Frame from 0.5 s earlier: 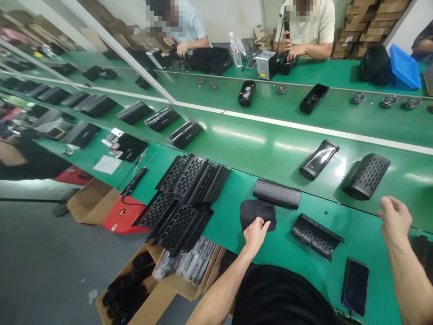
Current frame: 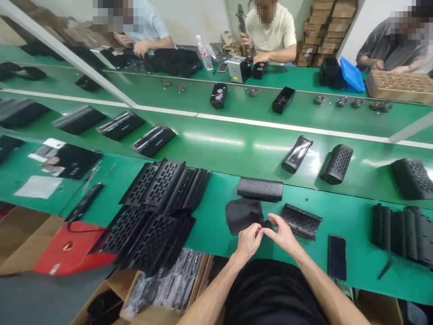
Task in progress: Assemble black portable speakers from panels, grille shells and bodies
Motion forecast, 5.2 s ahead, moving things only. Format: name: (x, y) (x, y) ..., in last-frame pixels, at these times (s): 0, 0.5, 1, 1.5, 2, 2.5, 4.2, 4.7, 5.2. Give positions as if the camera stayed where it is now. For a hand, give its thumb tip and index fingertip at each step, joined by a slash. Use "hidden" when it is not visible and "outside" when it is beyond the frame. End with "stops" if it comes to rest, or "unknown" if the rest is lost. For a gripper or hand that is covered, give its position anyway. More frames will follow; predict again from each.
black speaker body with logo: (297, 154) (297, 154) (297, 154) (297, 154) (297, 154) (297, 154) hidden (311, 192) (286, 228)
black perforated grille shell: (301, 221) (301, 221) (300, 222) (298, 229) (299, 231) (300, 231) (253, 182) (272, 196) (277, 228)
black mesh fabric panel: (256, 219) (299, 222) (301, 227) (301, 231) (301, 232) (303, 231) (250, 178) (269, 196) hidden
left hand: (261, 229)/(261, 233) (281, 216)/(280, 212) (283, 214)/(279, 219) (280, 218)/(275, 223) (277, 225)/(274, 223) (277, 230)/(276, 221) (244, 180)/(269, 180) (263, 190)/(285, 189) (277, 211)/(294, 195)
right hand: (267, 230)/(267, 222) (313, 225)/(317, 225) (315, 225)/(316, 226) (317, 226)/(317, 231) (321, 226)/(318, 229) (322, 227)/(319, 227) unknown

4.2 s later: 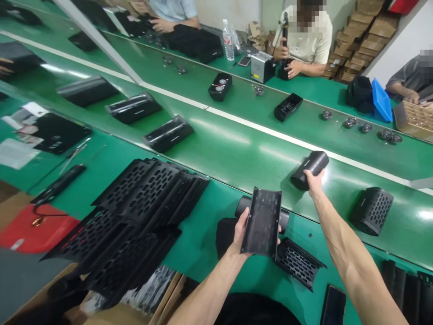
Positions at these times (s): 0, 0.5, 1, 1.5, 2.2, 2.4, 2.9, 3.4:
black speaker body with logo: hidden (345, 281) outside outside outside outside outside outside
black perforated grille shell: (262, 222) (286, 243) (289, 285) (294, 275) hidden hidden hidden hidden
black mesh fabric panel: (262, 224) (286, 246) hidden hidden hidden hidden hidden hidden
left hand: (249, 207)/(277, 215) (271, 231)/(296, 232) (286, 274)/(307, 247) (296, 275)/(311, 246) (291, 287)/(297, 209) (290, 317)/(309, 231) (280, 290)/(292, 228) (300, 316)/(297, 235)

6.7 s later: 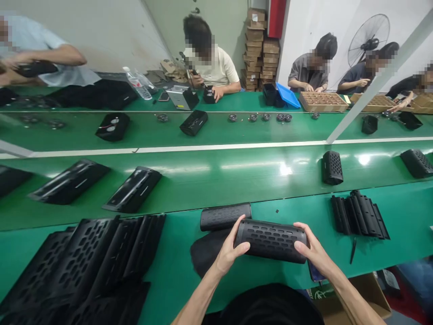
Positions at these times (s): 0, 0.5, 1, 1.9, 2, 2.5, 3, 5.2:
black speaker body with logo: (271, 244) (282, 169) (293, 172) stops
black speaker body with logo: (133, 190) (133, 190) (133, 190) (133, 190) (133, 190) (133, 190) (133, 190) (146, 185)
black perforated grille shell: (271, 240) (281, 168) (294, 172) stops
black perforated grille shell: (274, 235) (274, 235) (274, 235) (274, 235) (274, 235) (274, 234) (267, 246) hidden
black mesh fabric panel: (208, 252) (208, 252) (208, 252) (248, 247) (266, 245) (273, 238) (266, 248) hidden
left hand: (246, 242)/(242, 216) (246, 276)/(263, 248) (246, 279)/(254, 280) (249, 250)/(249, 247) (251, 243)/(251, 241) (259, 235)/(256, 236) (248, 241)/(242, 247) unknown
right hand: (295, 242)/(291, 225) (294, 176)/(296, 180) (301, 180)/(307, 181) (261, 240)/(262, 241) (277, 235)/(278, 237) (289, 233)/(292, 233) (283, 236)/(286, 235) (142, 181)/(158, 183)

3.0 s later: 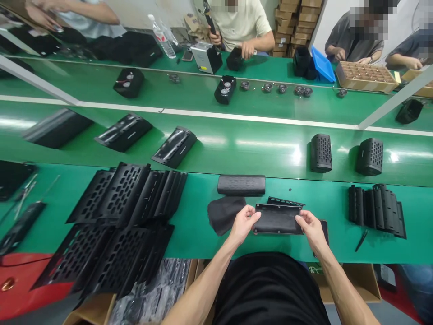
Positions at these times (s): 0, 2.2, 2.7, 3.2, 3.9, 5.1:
black speaker body with logo: (174, 147) (175, 143) (203, 127) (286, 207) (284, 211) (278, 207)
black perforated grille shell: (278, 219) hidden hidden (229, 214) (262, 224) hidden
black mesh fabric panel: (278, 221) hidden hidden (229, 216) hidden hidden
right hand: (295, 215)/(297, 215) (170, 139)/(183, 144) (209, 127)/(214, 132) (300, 217)/(297, 189) (289, 224)/(302, 180) (299, 239)/(315, 199)

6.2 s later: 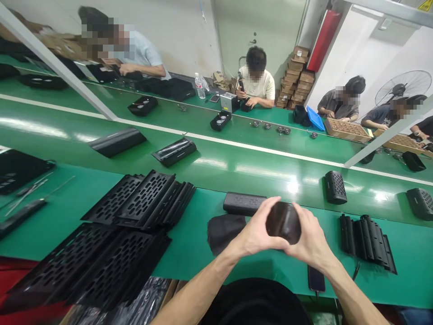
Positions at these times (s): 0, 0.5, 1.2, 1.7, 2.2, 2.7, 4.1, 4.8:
black speaker body with logo: (283, 223) (284, 225) (290, 229) (286, 238) (288, 241) (291, 234) (297, 177) (305, 179)
black perforated grille shell: hidden (285, 239) (291, 240) (288, 241) (290, 236) (293, 229) (298, 175) (307, 177)
left hand: (285, 244)/(277, 199) (255, 230)/(255, 202) (260, 230)/(259, 208) (261, 231)/(258, 220) (264, 229)/(264, 230) (267, 232)/(267, 231) (234, 238)/(234, 242) (236, 240)/(236, 244)
right hand: (283, 237)/(290, 201) (306, 251)/(313, 213) (307, 241)/(309, 220) (304, 237)/(303, 227) (305, 236)/(301, 235) (306, 242)/(304, 235) (304, 188)/(313, 190) (242, 236)/(243, 233)

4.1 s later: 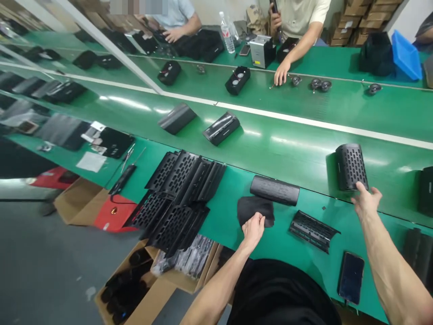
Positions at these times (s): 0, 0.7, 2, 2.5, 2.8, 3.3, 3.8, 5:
black speaker body with logo: (350, 167) (374, 184) stops
black perforated grille shell: (354, 166) (378, 182) stops
black perforated grille shell: (313, 231) (313, 231) (313, 231) (309, 239) (306, 239) (304, 239) (302, 242) (298, 232)
black mesh fabric panel: (255, 211) (255, 213) (314, 237) (310, 245) (307, 245) (305, 244) (303, 247) (297, 236)
left hand: (263, 218)/(262, 222) (264, 221)/(265, 224) (298, 217)/(293, 223) (293, 225)/(287, 225) (290, 225)/(285, 225) (286, 228)/(286, 221) (280, 235)/(284, 220) (279, 222)/(279, 219)
right hand: (358, 181)/(372, 186) (270, 219)/(271, 216) (335, 230)/(334, 235) (333, 237)/(335, 242) (329, 236)/(333, 242) (328, 235)/(331, 237) (331, 243)/(333, 234) (322, 231)/(322, 227)

